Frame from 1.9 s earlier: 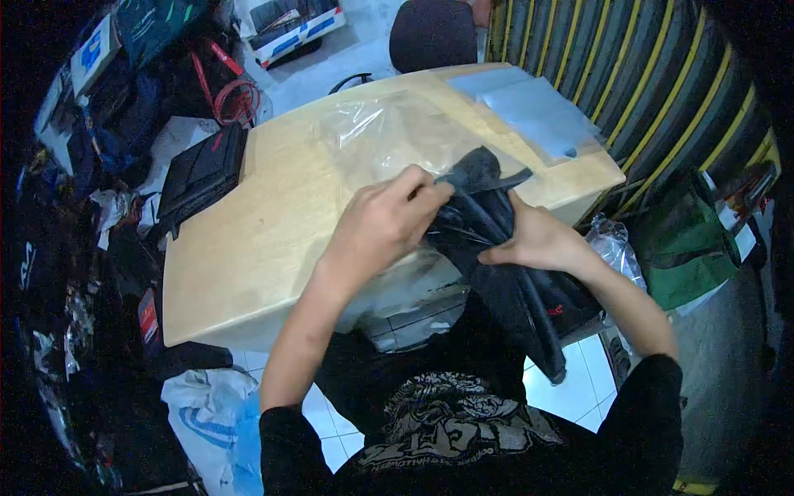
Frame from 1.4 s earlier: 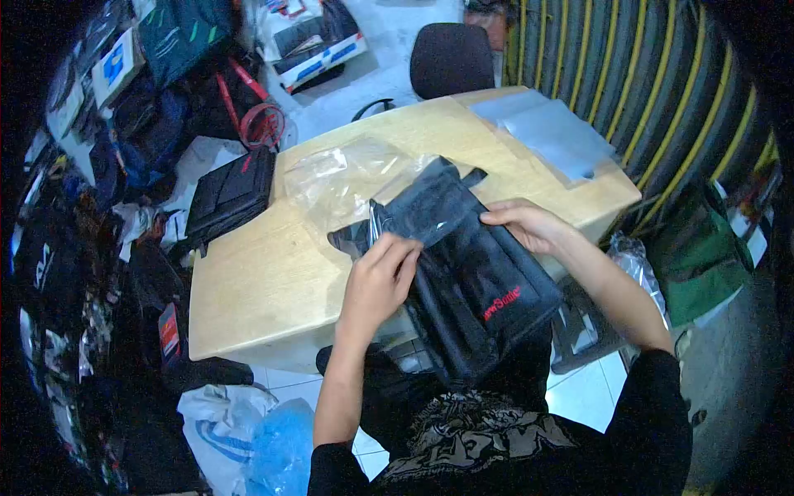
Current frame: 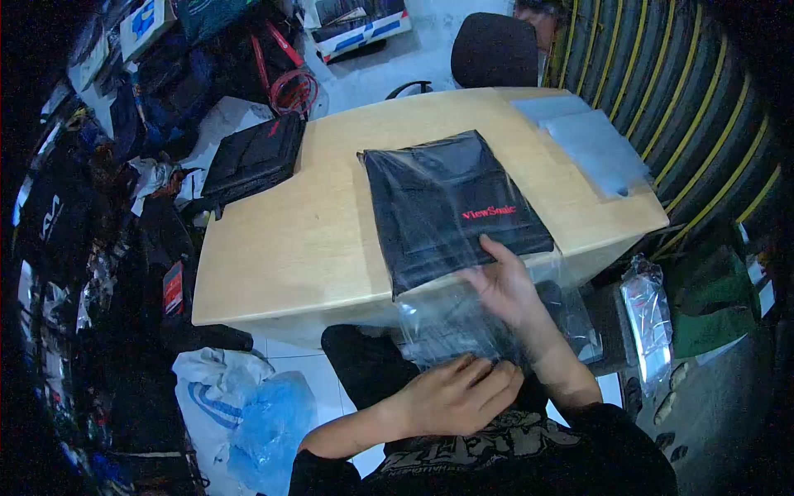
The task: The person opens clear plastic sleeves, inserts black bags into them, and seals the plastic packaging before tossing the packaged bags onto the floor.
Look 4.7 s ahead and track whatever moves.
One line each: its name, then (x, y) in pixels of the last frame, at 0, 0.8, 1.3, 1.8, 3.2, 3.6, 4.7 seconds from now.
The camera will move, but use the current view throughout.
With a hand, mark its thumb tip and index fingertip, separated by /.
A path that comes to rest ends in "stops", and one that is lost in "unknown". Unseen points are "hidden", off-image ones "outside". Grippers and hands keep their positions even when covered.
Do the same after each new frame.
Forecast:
black ViewSonic bag: (449, 208) (441, 184) (450, 187) (446, 192) (448, 199) (460, 245) (384, 256)
clear plastic sleeve: (457, 242) (443, 222) (455, 223) (453, 223) (452, 224) (462, 260) (395, 281)
left hand: (493, 393)/(514, 373) (388, 355)/(394, 336) (420, 149)/(413, 131) (425, 137)/(409, 129) (395, 271)/(370, 245) (389, 332)/(385, 324) (349, 342)/(357, 340)
right hand: (486, 239)/(465, 238) (459, 239)/(439, 238) (494, 151)/(488, 134) (451, 133)/(467, 120) (519, 253)/(528, 221) (563, 285)/(558, 281) (490, 274)/(484, 264)

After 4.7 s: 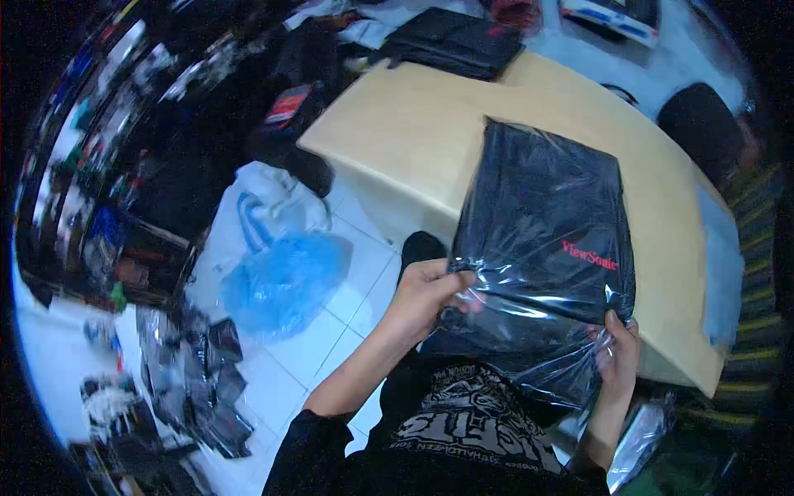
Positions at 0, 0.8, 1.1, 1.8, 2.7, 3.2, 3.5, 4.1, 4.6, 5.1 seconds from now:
black ViewSonic bag: (546, 223) (367, 368) (218, 380) hidden hidden hidden hidden hidden hidden hidden
clear plastic sleeve: (541, 254) (367, 368) (225, 379) hidden hidden hidden hidden hidden hidden hidden
clear plastic sleeve: (722, 273) (722, 273) (722, 273) (722, 273) (722, 273) (722, 273) (729, 294) (724, 294) (723, 293) (722, 286)
left hand: (464, 277)/(470, 280) (335, 399)/(340, 394) (216, 413)/(219, 407) (203, 399)/(213, 402) (443, 290)/(445, 305) (683, 307)/(682, 306) (711, 292)/(716, 288) (718, 297)/(721, 294) (720, 303)/(721, 292) (720, 285)/(719, 277)
right hand: (607, 315)/(608, 302) (353, 327)/(355, 328) (212, 334)/(216, 336) (203, 311)/(200, 316) (584, 245)/(570, 233) (706, 317)/(712, 315) (711, 316)/(711, 316) (712, 311)/(710, 311) (723, 301)/(722, 303) (742, 294)/(743, 294)

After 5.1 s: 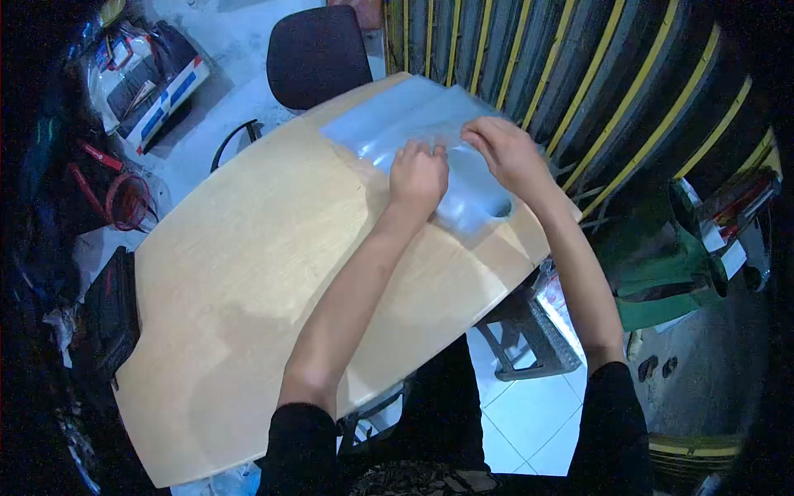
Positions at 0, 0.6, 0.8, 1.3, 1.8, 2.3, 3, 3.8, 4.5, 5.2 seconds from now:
clear plastic sleeve: (447, 155) (439, 154) (438, 153) (426, 184) (334, 236) (253, 313) (262, 323) (299, 300) (230, 356) (248, 350)
left hand: (442, 160)/(433, 153) (391, 113)/(389, 103) (392, 108)/(384, 96) (380, 85)/(369, 70) (234, 171)/(234, 157) (246, 431)/(219, 407) (257, 433)/(251, 421) (250, 191)/(246, 174) (218, 446)/(219, 436) (252, 446)/(245, 443)
right hand: (467, 139)/(470, 133) (507, 213)/(511, 201) (501, 234)/(504, 224) (481, 318)/(465, 306) (342, 404)/(338, 393) (233, 388)/(239, 388) (226, 374)/(235, 375) outside (221, 429)/(216, 416) (248, 406)/(244, 397)

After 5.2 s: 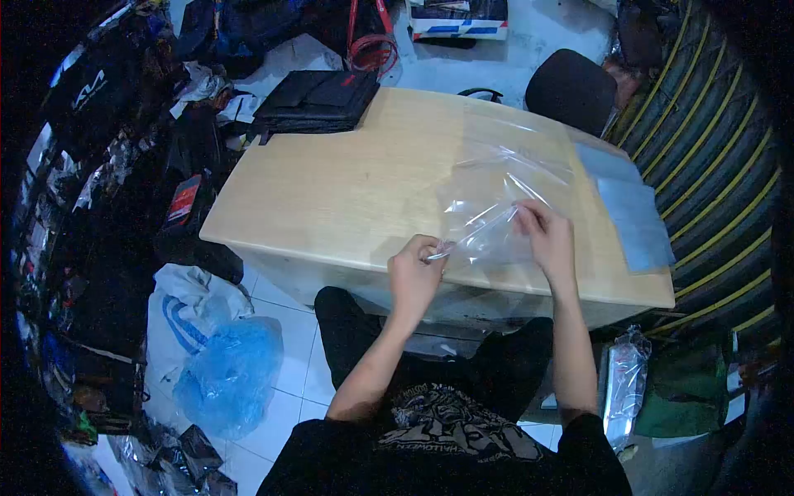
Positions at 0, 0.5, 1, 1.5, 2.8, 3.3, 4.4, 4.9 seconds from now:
clear plastic sleeve: (506, 198) (506, 187) (499, 144) (481, 178) (486, 221) (476, 210) (482, 176) (497, 178)
left hand: (453, 252)/(440, 248) (497, 248)/(501, 233) (510, 51)/(523, 60) (451, 65)/(473, 70) (513, 102)/(485, 81) (486, 126)/(458, 94) (456, 112)/(447, 107) (468, 246)/(472, 214)
right hand: (513, 217)/(511, 211) (505, 209)/(500, 197) (502, 281)/(500, 266) (592, 278)/(605, 264) (572, 165)/(556, 167) (516, 141)/(546, 132) (482, 193)/(536, 168) (487, 294)/(477, 265)

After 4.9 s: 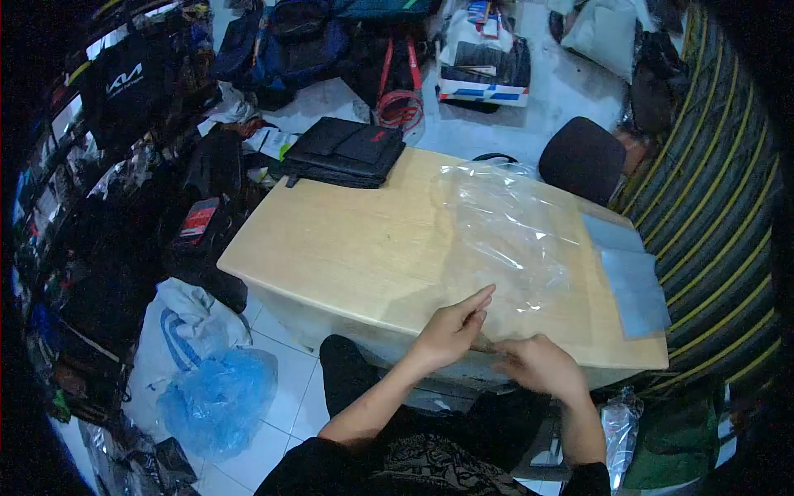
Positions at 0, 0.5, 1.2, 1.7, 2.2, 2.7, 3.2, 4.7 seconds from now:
clear plastic sleeve: (509, 248) (510, 222) (510, 222) (510, 222) (510, 222) (507, 226) (504, 231) (431, 218)
black ViewSonic bag: (344, 150) (338, 151) (310, 228) (264, 336) (268, 313) (503, 253) (530, 371) (478, 314)
left hand: (484, 316)/(490, 288) (321, 295)/(338, 287) (267, 229)/(262, 225) (230, 391)/(218, 367) (299, 384)/(270, 368) (365, 314)/(350, 287) (483, 273)/(485, 265) (440, 303)/(438, 299)
right hand: (498, 360)/(491, 333) (357, 189)/(354, 151) (311, 284)/(306, 256) (287, 354)/(279, 311) (283, 399)/(289, 328) (552, 259)/(544, 215) (562, 409)/(548, 355) (553, 283)/(530, 289)

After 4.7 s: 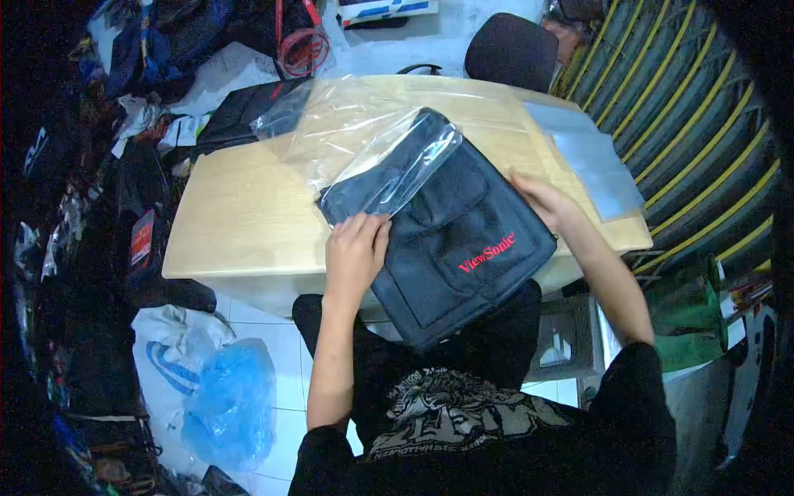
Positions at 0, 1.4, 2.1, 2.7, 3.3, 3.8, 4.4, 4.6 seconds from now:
clear plastic sleeve: (360, 143) (390, 132) (406, 148) (393, 147) (391, 151) (389, 157) (416, 188) (420, 181)
black ViewSonic bag: (437, 227) (420, 175) (427, 176) (411, 170) (418, 177) (414, 178) (402, 160) (406, 151)
left hand: (387, 225)/(383, 222) (478, 143)/(484, 132) (494, 178)/(497, 164) (475, 185)/(482, 163) (505, 167)/(498, 167) (501, 190)/(503, 182) (488, 260)/(509, 229) (464, 266)/(492, 226)
right hand: (511, 172)/(486, 184) (461, 196)/(465, 180) (476, 212)/(465, 223) (482, 206)/(471, 218) (480, 217)/(495, 209) (465, 215)/(459, 204) (433, 165)/(409, 184) (430, 174)/(406, 184)

